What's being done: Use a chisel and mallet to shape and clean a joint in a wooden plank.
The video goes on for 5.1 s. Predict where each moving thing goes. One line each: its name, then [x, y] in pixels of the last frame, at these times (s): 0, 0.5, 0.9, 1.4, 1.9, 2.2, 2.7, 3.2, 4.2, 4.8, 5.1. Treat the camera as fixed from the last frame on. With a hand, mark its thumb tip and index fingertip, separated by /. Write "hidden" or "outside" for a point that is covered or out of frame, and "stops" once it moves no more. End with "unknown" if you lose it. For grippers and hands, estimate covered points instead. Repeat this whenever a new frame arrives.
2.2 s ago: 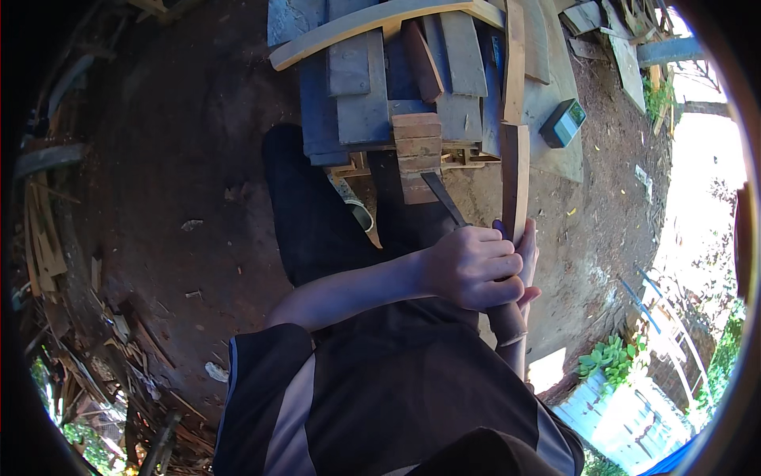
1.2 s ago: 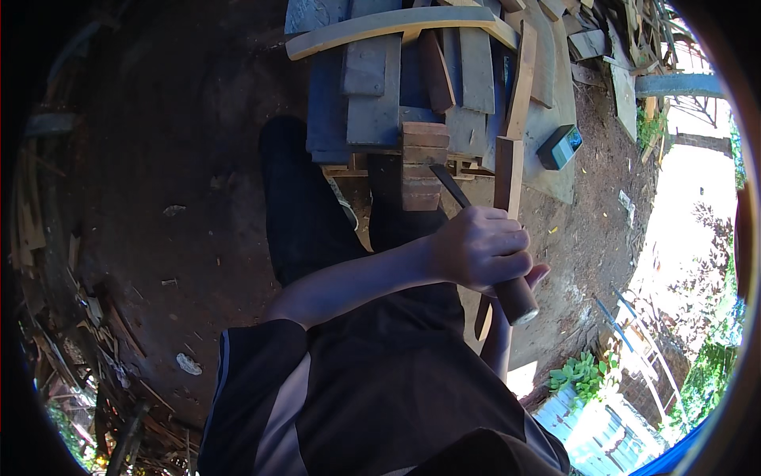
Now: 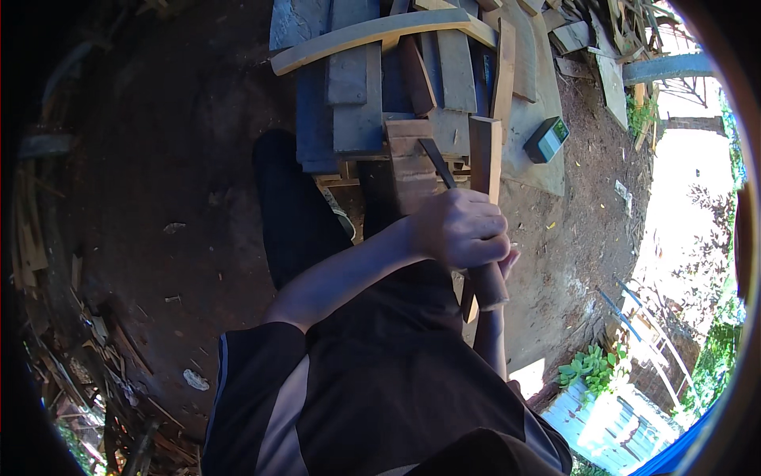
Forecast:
wooden-handled chisel: [485, 276] [481, 257] [478, 248] [475, 254] [477, 278] [475, 290] [530, 261] [555, 203] [454, 42] [465, 46] [466, 44]
curved wooden beam: [484, 198] [458, 175] [456, 164] [453, 166] [453, 186] [456, 197] [500, 189] [496, 224] [611, 65] [585, 73] [647, 117]
left hand: [507, 255]/[476, 243] [497, 238]/[476, 229] [495, 231]/[477, 219] [489, 239]/[478, 226] [492, 254]/[479, 247] [484, 272]/[477, 259] [525, 261]/[540, 244] [564, 206]/[546, 183] [494, 54]/[477, 70] [504, 61]/[486, 74] [500, 55]/[480, 73]
right hand: [486, 234]/[477, 222] [474, 209]/[459, 198] [446, 187]/[443, 178] [445, 188]/[441, 181] [445, 195]/[438, 192] [449, 198]/[444, 197] [480, 174]/[483, 170] [492, 197]/[507, 185] [563, 48]/[593, 41] [580, 56]/[586, 53] [607, 42]/[611, 27]

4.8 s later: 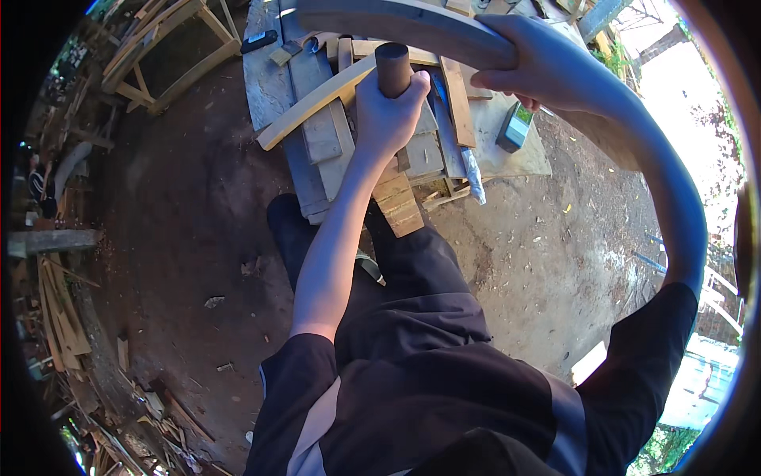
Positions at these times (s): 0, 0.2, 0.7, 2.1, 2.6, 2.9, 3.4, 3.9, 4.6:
wooden-handled chisel: [394, 77] [393, 77] [383, 93] [413, 81] [408, 91] [398, 94] [400, 94] [429, 92] [447, 84]
curved wooden beam: [493, 51] [554, 56] [572, 69] [604, 75] [575, 64] [555, 70] [548, 66] [548, 65] [597, 90]
left hand: [430, 75]/[421, 93] [424, 72]/[413, 95] [432, 86]/[422, 100] [443, 88]/[433, 101] [440, 93]/[430, 105] [432, 93]/[423, 103] [435, 96]/[425, 105] [455, 97]/[445, 99] [468, 92]/[460, 91]
right hand: [478, 39]/[488, 32] [477, 15]/outside outside [588, 30]/[576, 44] [536, 47]/[547, 58] [517, 74]/[526, 74] [507, 75]/[516, 70] [504, 55]/[514, 43] [530, 37]/[548, 47]

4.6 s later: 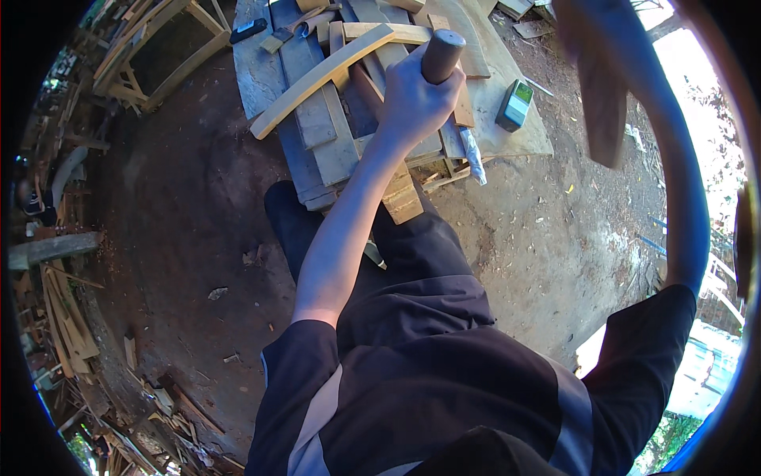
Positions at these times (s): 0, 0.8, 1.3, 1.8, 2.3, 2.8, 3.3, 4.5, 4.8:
wooden-handled chisel: [440, 63] [424, 64] [409, 69] [383, 75] [417, 76] [417, 76] [430, 90] [443, 86] [444, 87]
curved wooden beam: [597, 65] [591, 72] [503, 68] [565, 54] [622, 76] [587, 44] [508, 17] outside outside
left hand: [462, 71]/[454, 70] [446, 71]/[436, 74] [437, 70]/[427, 81] [419, 71]/[411, 84] [446, 79]/[436, 85] [444, 78]/[435, 76] [451, 90]/[444, 86] [460, 89]/[453, 84] [462, 89]/[455, 85]
right hand: [523, 11]/[543, 22] outside/[536, 1] [518, 68]/[518, 53] [522, 28]/[536, 26] outside [546, 2]/outside [558, 51]/[538, 0] outside outside

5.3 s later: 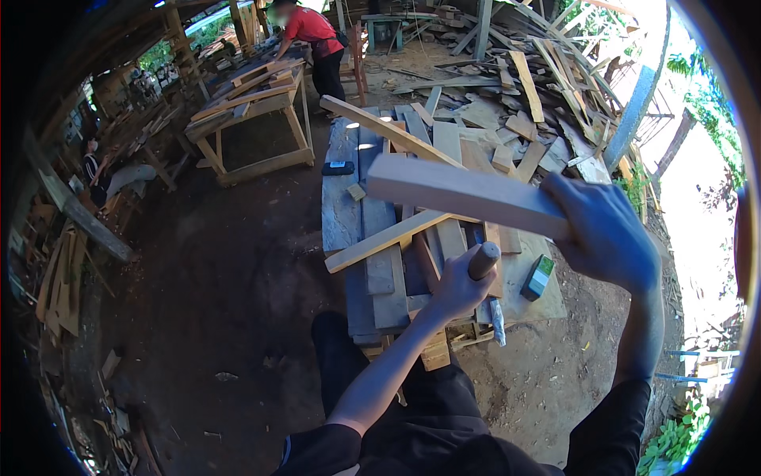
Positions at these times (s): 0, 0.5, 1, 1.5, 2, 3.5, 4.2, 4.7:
curved wooden beam: [523, 208] [547, 244] [546, 252] [562, 224] [588, 254] [547, 248] [577, 219] [576, 221]
right hand: [564, 228]/[554, 195] [571, 265]/[572, 235] [567, 281]/[569, 256] [566, 265]/[579, 238] [601, 216]/[587, 224] [549, 278]/[560, 254] [567, 256]/[572, 226] [565, 251]/[580, 227]

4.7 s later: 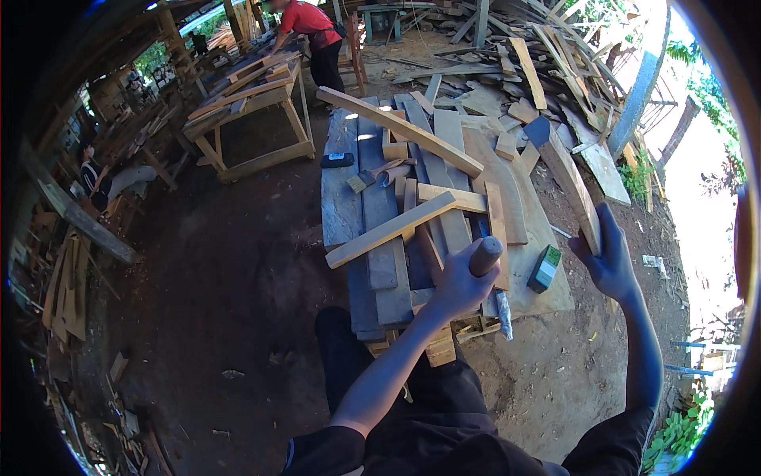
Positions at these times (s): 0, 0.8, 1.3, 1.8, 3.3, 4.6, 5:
wooden-handled chisel: [484, 259] [482, 260] [482, 259] [481, 261] [470, 267] stops
curved wooden beam: [583, 212] [569, 224] [559, 235] [595, 243] [534, 268] [569, 287] [579, 299]
right hand: [571, 243]/[587, 217] [569, 258]/[587, 223] [564, 259]/[576, 232] [589, 222]/[582, 218] [572, 281]/[561, 230] [560, 269]/[549, 259] [589, 246]/[564, 253]

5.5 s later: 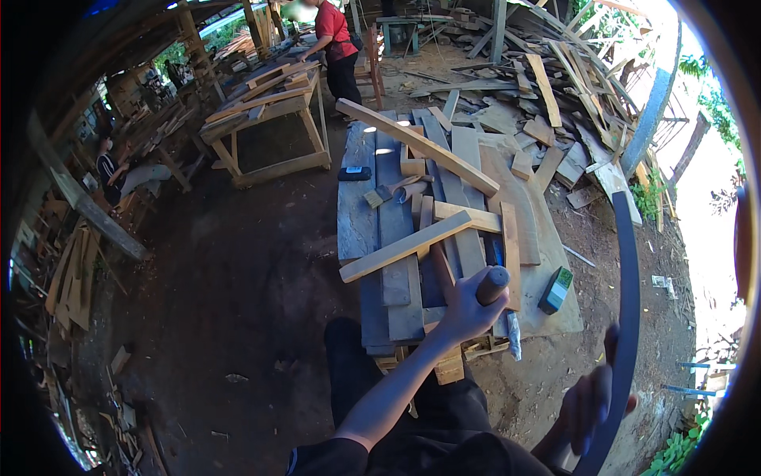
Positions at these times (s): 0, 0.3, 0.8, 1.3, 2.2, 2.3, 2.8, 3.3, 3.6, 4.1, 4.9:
curved wooden beam: [625, 333] [637, 343] [660, 276] [581, 275] [600, 242] [592, 224] [541, 276] [543, 273] [552, 288] [545, 304] [546, 296]
right hand: [634, 381]/[605, 325] [630, 407]/[623, 342] [616, 288]/[618, 278] [615, 312]/[619, 286] [579, 289]/[593, 281] [586, 272]/[603, 264] [567, 282]/[582, 263] [569, 284]/[578, 265] [576, 319]/[587, 298] [555, 348]/[581, 320] [575, 320]/[590, 308]

